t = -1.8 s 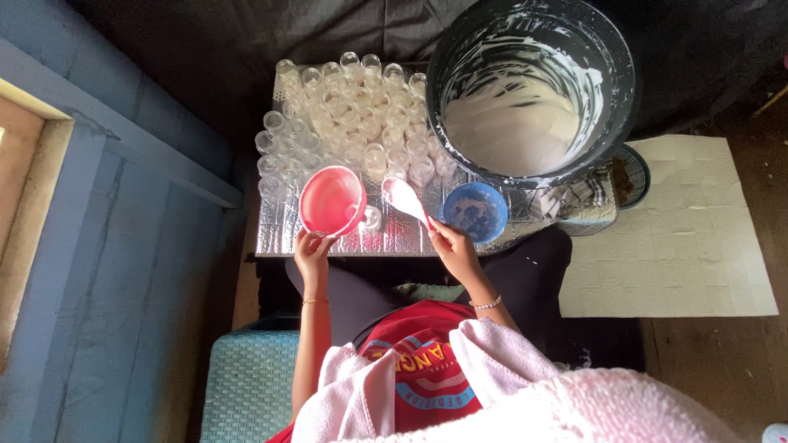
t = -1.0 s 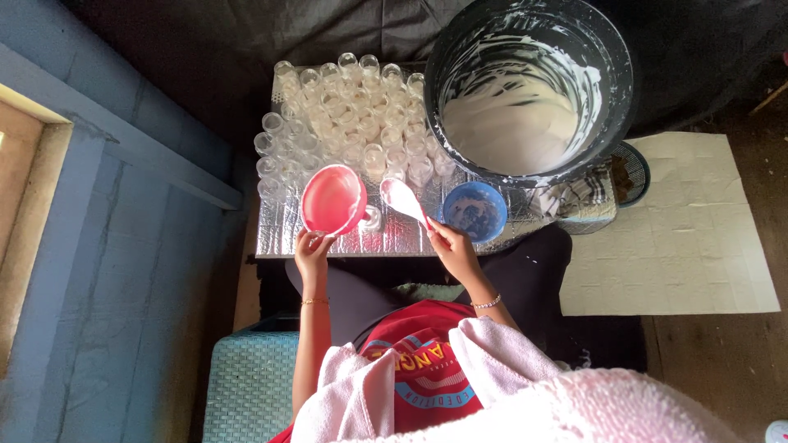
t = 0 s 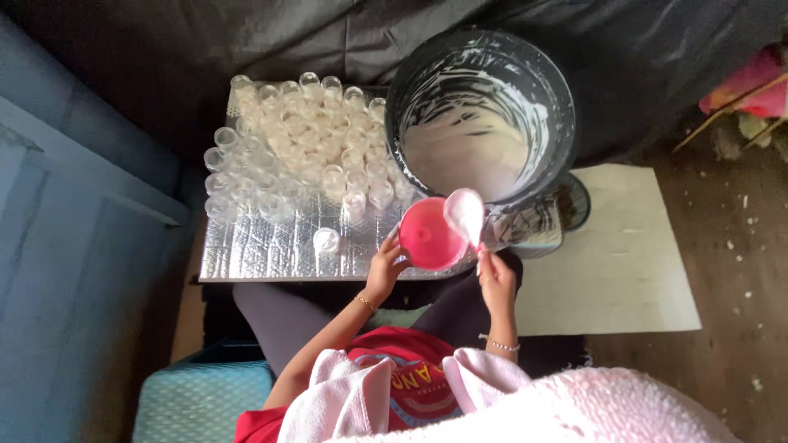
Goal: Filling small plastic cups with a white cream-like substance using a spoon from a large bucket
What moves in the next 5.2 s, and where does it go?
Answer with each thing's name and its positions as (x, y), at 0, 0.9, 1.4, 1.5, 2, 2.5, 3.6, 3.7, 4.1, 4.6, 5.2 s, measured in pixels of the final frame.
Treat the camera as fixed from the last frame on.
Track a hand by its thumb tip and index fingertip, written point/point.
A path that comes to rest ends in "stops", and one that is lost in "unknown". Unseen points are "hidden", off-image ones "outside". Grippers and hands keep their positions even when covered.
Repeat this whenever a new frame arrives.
pink plastic funnel: (432, 234) (440, 245) (440, 245) (440, 245) (440, 245) (430, 248) (377, 217) (368, 216) (340, 223) (341, 224) (348, 209)
pink plastic spoon: (469, 224) (442, 258) (442, 258) (442, 258) (445, 260) (443, 261) (401, 242) (392, 239) (368, 239) (357, 232) (463, 145)
small plastic cup of white cream: (326, 241) (326, 246) (331, 208) stops
small clear plastic cup: (276, 206) (276, 206) (276, 206) (276, 206) (270, 211) (342, 247) (327, 255) (319, 259) hidden hidden hidden
left hand: (416, 261)/(411, 257) (317, 243)/(308, 253) (318, 204)/(317, 206) (321, 204)/(326, 206) (284, 217)/(279, 221) (351, 256)/(345, 247) (334, 264)/(318, 247) (326, 270)/(309, 255) (335, 263)/(317, 237) (340, 261)/(329, 243) (341, 248)/(334, 232)
right hand: (482, 253)/(479, 248) (470, 259)/(475, 254) (479, 260)/(484, 254) (480, 260)/(484, 253) (470, 267)/(468, 279) (460, 252)/(466, 249) (408, 227)/(410, 222) (400, 226)/(402, 219) (377, 224)/(382, 220) (374, 248)/(377, 247) (476, 162)/(481, 167)

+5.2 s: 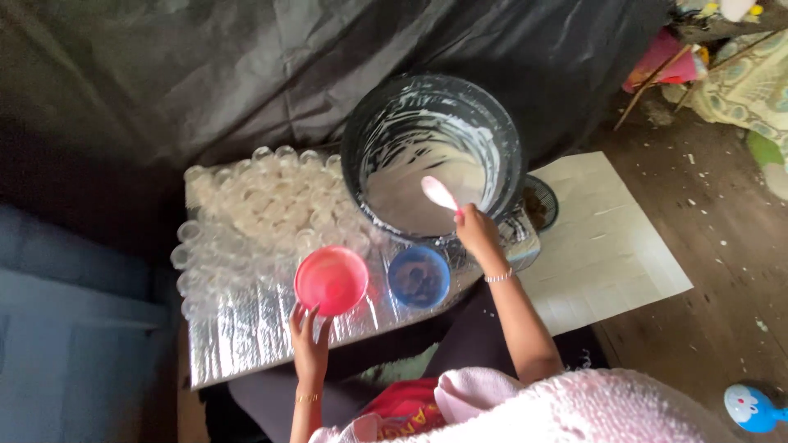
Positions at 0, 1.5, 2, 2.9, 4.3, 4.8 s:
pink plastic spoon: (443, 197) (442, 196) (417, 192) (449, 201) (456, 181) (443, 197)
right hand: (458, 215)/(464, 218) (460, 209)/(459, 212) (442, 201)/(421, 190) (462, 199)/(458, 201) (467, 190)/(465, 203) (463, 208)/(461, 214)

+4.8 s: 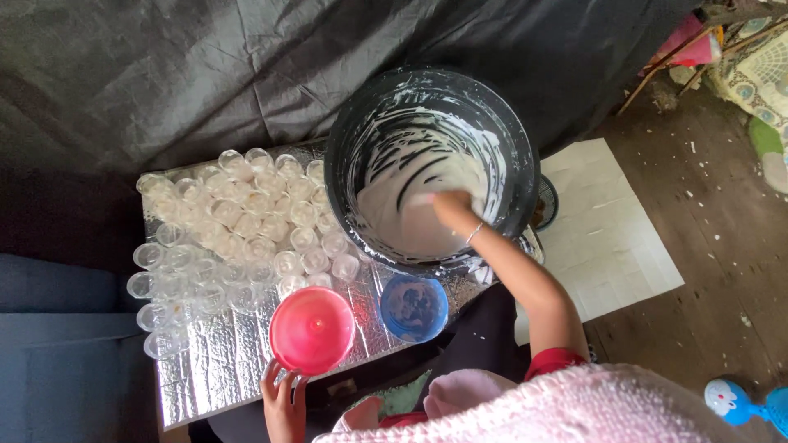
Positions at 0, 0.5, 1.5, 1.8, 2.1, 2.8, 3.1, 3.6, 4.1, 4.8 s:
pink plastic funnel: (311, 330) (312, 330) (313, 329) (314, 327) (310, 326) (293, 339) (304, 334) (307, 334) (314, 330) (315, 331)
pink plastic spoon: (422, 201) (455, 219) (396, 215) (388, 225) (383, 232) (326, 315) (321, 339) (325, 335) stops
left hand: (303, 380)/(299, 371) (304, 379)/(299, 370) (311, 380)/(301, 370) (312, 379)/(300, 369) (314, 377)/(298, 364) (301, 378)/(287, 376) (312, 375)/(296, 372) (316, 373)/(300, 371) (320, 370)/(307, 368) (323, 370)/(308, 369)
right hand: (446, 211)/(444, 217) (474, 218)/(475, 222) (408, 222)/(407, 227) (406, 234)/(405, 230) (403, 242)/(399, 242) (359, 319)/(356, 311) (353, 350)/(347, 340) (350, 340)/(340, 335) (356, 346)/(351, 342) (345, 346)/(339, 342)

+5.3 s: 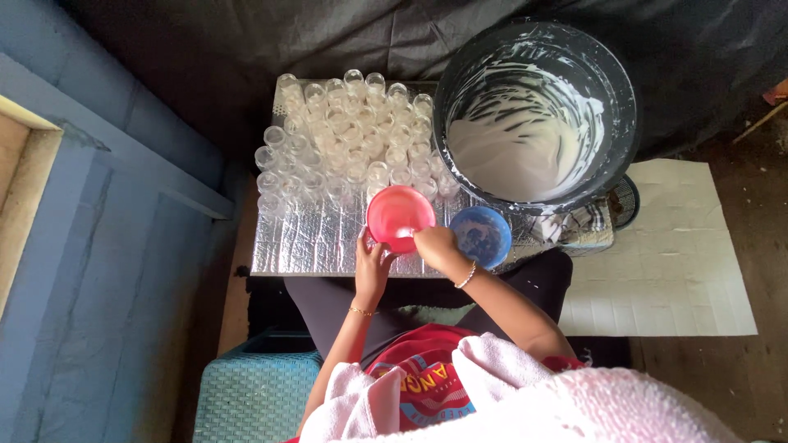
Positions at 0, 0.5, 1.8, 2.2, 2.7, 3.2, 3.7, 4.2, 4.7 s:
pink plastic spoon: (409, 233) (405, 225) (401, 215) (401, 218) (401, 207) (396, 198) (394, 209) (392, 221) (394, 228)
right hand: (424, 238)/(421, 243) (428, 234)/(424, 237) (418, 225)/(419, 227) (419, 230)/(412, 224) (416, 226)/(411, 214) (420, 211)/(406, 201) (415, 215)/(406, 216) (397, 219)/(408, 224) (398, 227)/(404, 229)

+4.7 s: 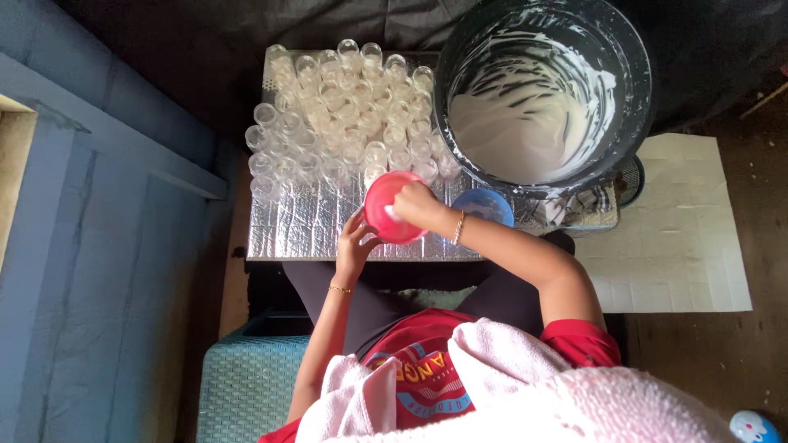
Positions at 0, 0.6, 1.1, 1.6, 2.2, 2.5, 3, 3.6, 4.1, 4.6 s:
pink plastic spoon: (393, 212) (399, 212) (399, 208) (401, 191) (412, 187) (402, 220) (404, 206) (401, 190) (395, 194) (396, 199)
left hand: (385, 238)/(377, 232) (388, 237)/(380, 231) (390, 238)/(382, 232) (405, 240)/(394, 236) (411, 240)/(399, 238) (408, 240)/(399, 240) (410, 242)/(401, 240) (409, 241)/(396, 239) (401, 237)/(390, 234) (395, 239)/(381, 234)
right hand: (397, 210)/(403, 213) (406, 200)/(414, 206) (405, 200)/(421, 205) (424, 199)/(418, 193) (426, 215)/(426, 198) (409, 220)/(416, 233) (420, 229)/(417, 217) (418, 215)/(414, 198) (417, 210)/(406, 195) (415, 212)/(405, 204)

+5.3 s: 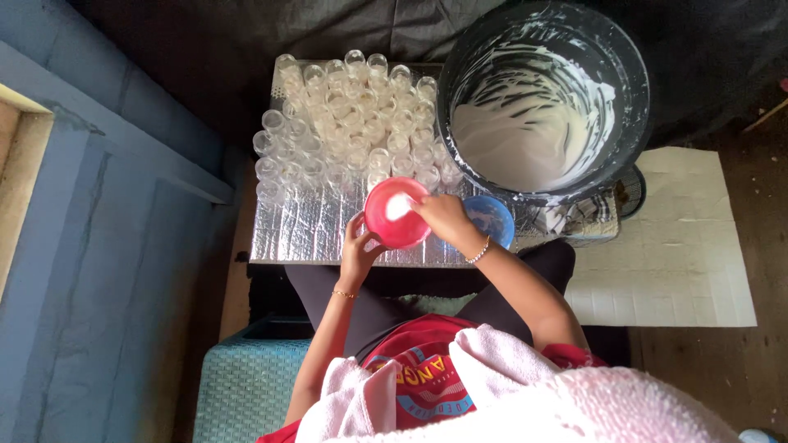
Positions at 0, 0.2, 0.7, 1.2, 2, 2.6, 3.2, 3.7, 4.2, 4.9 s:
pink plastic spoon: (403, 204) (393, 205) (391, 211) (393, 213) (393, 225) (400, 220) (402, 209) (406, 224) (402, 220) (402, 212)
right hand: (420, 207)/(420, 216) (407, 209)/(405, 215) (401, 207)/(404, 215) (400, 206)/(405, 216) (407, 216)/(413, 222) (412, 206)/(423, 213) (418, 201)/(423, 209) (420, 230)/(420, 231) (422, 229)/(422, 233) (418, 219)/(412, 219)

